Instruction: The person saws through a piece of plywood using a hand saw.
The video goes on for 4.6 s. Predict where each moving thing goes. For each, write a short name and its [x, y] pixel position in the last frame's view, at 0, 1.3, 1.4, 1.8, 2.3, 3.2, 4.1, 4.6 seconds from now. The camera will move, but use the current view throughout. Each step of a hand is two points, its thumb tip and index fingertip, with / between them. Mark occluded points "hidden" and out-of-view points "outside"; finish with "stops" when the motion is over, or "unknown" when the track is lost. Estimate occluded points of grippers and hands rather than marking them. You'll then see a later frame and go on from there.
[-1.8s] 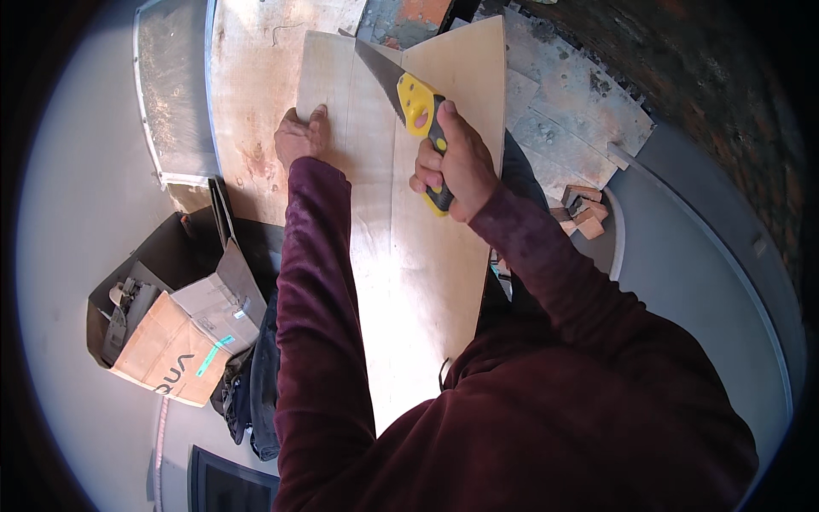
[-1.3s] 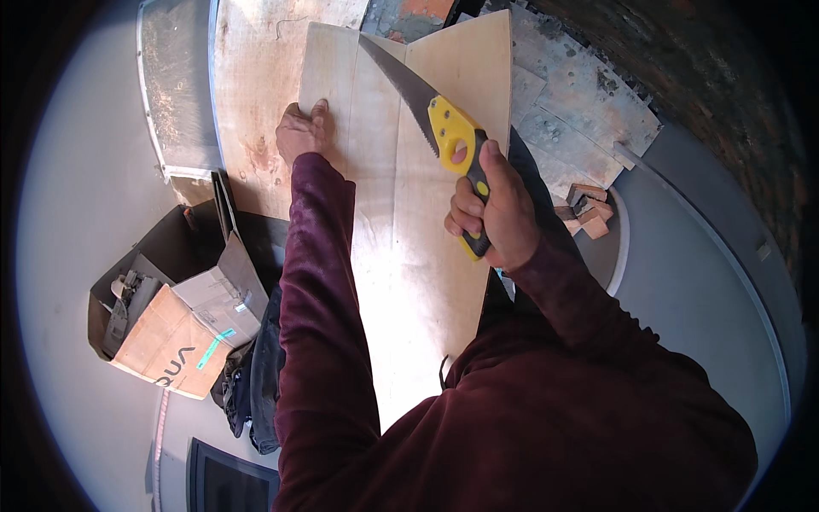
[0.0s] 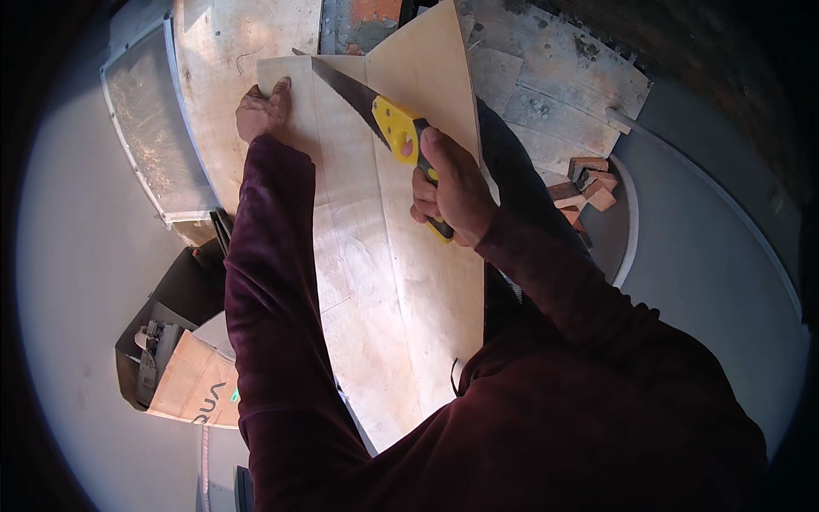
hand saw with yellow and black handle: [392, 123] [431, 144] [398, 114] [398, 112] [363, 102] [418, 148] [384, 118] [360, 77]
left hand: [284, 82]/[271, 93] [294, 74]/[277, 91] [297, 71]/[278, 88] [298, 69]/[277, 87] [286, 77]/[269, 93] [288, 79]/[272, 95] [292, 84]/[280, 96] [303, 59]/[289, 63]
right hand: [421, 135]/[404, 166] [479, 138]/[445, 172] [438, 105]/[413, 138] [439, 112]/[413, 143] [403, 106]/[384, 140] [457, 139]/[424, 176] [431, 108]/[404, 139] [400, 68]/[381, 104]

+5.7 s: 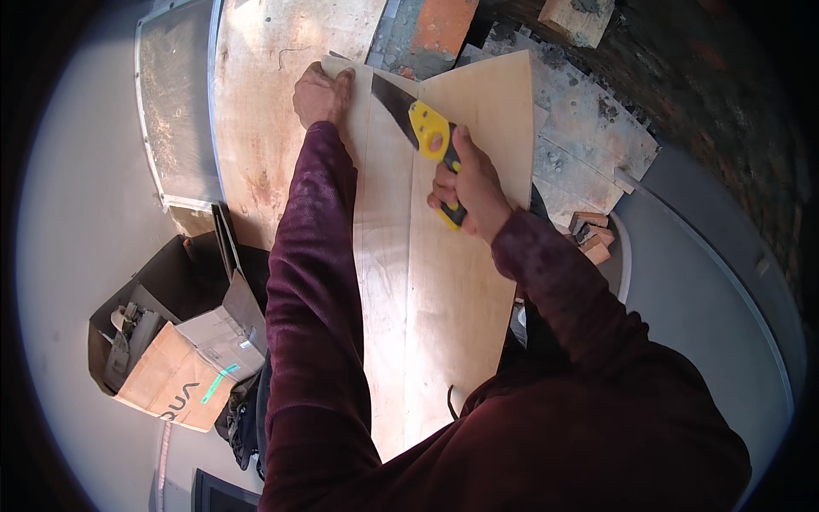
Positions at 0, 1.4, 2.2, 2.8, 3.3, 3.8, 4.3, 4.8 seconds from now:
hand saw with yellow and black handle: [426, 125] [471, 188] [479, 192] [427, 126] [417, 141] [452, 180] [485, 205] [471, 184]
right hand: [470, 135]/[443, 163] [504, 190]/[468, 212] [516, 192]/[485, 219] [459, 126]/[434, 152] [453, 140]/[427, 168] [503, 192]/[468, 222] [536, 214]/[490, 237] [517, 199]/[479, 224]

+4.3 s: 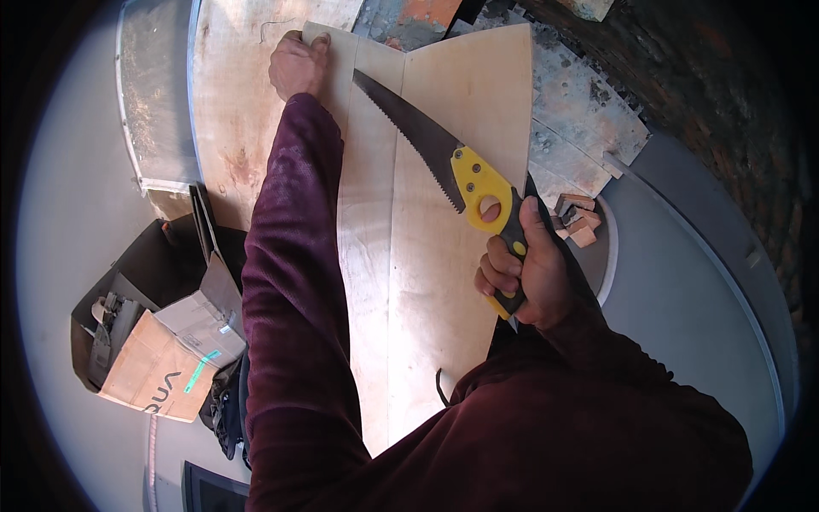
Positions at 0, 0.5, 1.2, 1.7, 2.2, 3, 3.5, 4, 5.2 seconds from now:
hand saw with yellow and black handle: [475, 177] [460, 155] [460, 170] [446, 153] [400, 120] [445, 146] [387, 175] [415, 133] [392, 172]
left hand: [328, 36]/[305, 39] [332, 42]/[312, 47] [322, 38]/[301, 44] [331, 37]/[308, 42] [332, 62]/[304, 78] [336, 59]/[312, 67] [319, 67]/[298, 76] [323, 62]/[297, 66] [315, 70]/[291, 74]
right hand: [531, 187]/[480, 211] [509, 172]/[468, 198] [520, 184]/[472, 210] [501, 161]/[456, 190] [432, 116]/[406, 146] [498, 151]/[458, 178] [428, 186]/[390, 219] [453, 127]/[418, 154] [433, 178]/[394, 212]

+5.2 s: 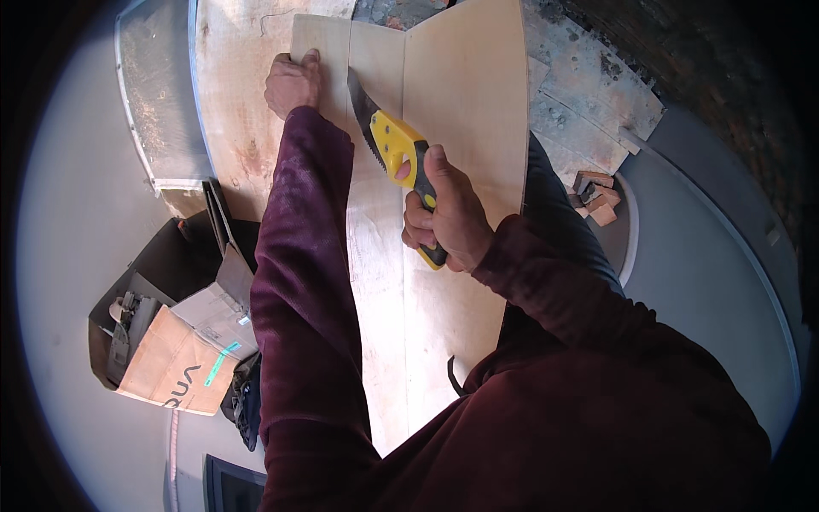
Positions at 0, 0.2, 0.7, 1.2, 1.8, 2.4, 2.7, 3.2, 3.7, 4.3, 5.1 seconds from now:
hand saw with yellow and black handle: [395, 143] [445, 126] [423, 109] [399, 95] [430, 120] [462, 143] [410, 113] [473, 159] [482, 163] [400, 108] [429, 151]
left hand: [314, 53]/[291, 58] [324, 52]/[301, 60] [330, 81]/[309, 96] [325, 80]/[305, 90] [340, 67]/[318, 69] [336, 63]/[313, 69] [330, 69]/[310, 77] [328, 70]/[309, 77] [328, 66]/[308, 80] [340, 62]/[319, 73] [331, 61]/[312, 76]
right hand: [438, 147]/[399, 185] [498, 132]/[462, 160] [508, 136]/[478, 163] [443, 97]/[416, 119] [483, 116]/[453, 143] [518, 149]/[487, 180] [455, 116]/[428, 145] [522, 155]/[489, 187] [526, 165]/[491, 191] [430, 102]/[412, 128] [480, 153]/[448, 183]

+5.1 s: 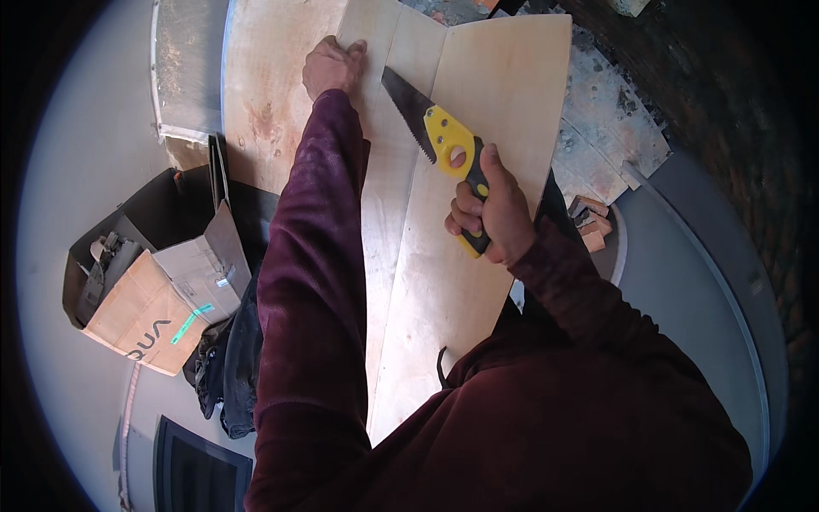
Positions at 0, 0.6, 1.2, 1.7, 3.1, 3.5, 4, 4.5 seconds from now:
hand saw with yellow and black handle: [447, 134] [428, 101] [494, 160] [500, 171] [478, 158] [492, 178] [456, 140] [426, 110]
left hand: [363, 41]/[341, 51] [361, 42]/[337, 45] [366, 31]/[343, 37] [363, 30]/[342, 39] [359, 29]/[340, 36] [354, 28]/[333, 36] [367, 31]/[341, 33] [368, 23]/[342, 24]
right hand: [495, 144]/[459, 168] [462, 101]/[435, 125] [551, 173]/[512, 195] [546, 173]/[507, 196] [531, 168]/[492, 191] [550, 188]/[506, 216] [504, 145]/[469, 170] [459, 105]/[433, 129]

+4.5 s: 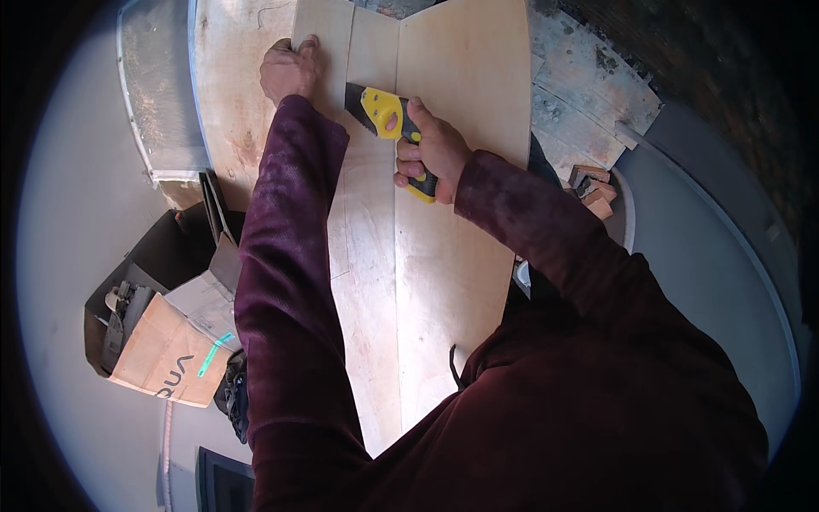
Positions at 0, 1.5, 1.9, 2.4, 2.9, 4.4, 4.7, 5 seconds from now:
hand saw with yellow and black handle: [381, 110] [460, 185] [440, 164] [461, 158] [453, 166] [419, 146] [437, 161] [408, 151]
left hand: [312, 35]/[289, 42] [289, 51]/[269, 64] [298, 52]/[281, 64] [313, 64]/[291, 77] [308, 65]/[286, 83] [318, 60]/[293, 74] [312, 65]/[289, 79] [313, 67]/[289, 78]
right hand: [414, 97]/[393, 127] [517, 177]/[479, 214] [500, 162]/[463, 195] [519, 167]/[486, 184] [530, 182]/[486, 201] [519, 189]/[484, 194] [481, 160]/[455, 183] [453, 148]/[428, 170]

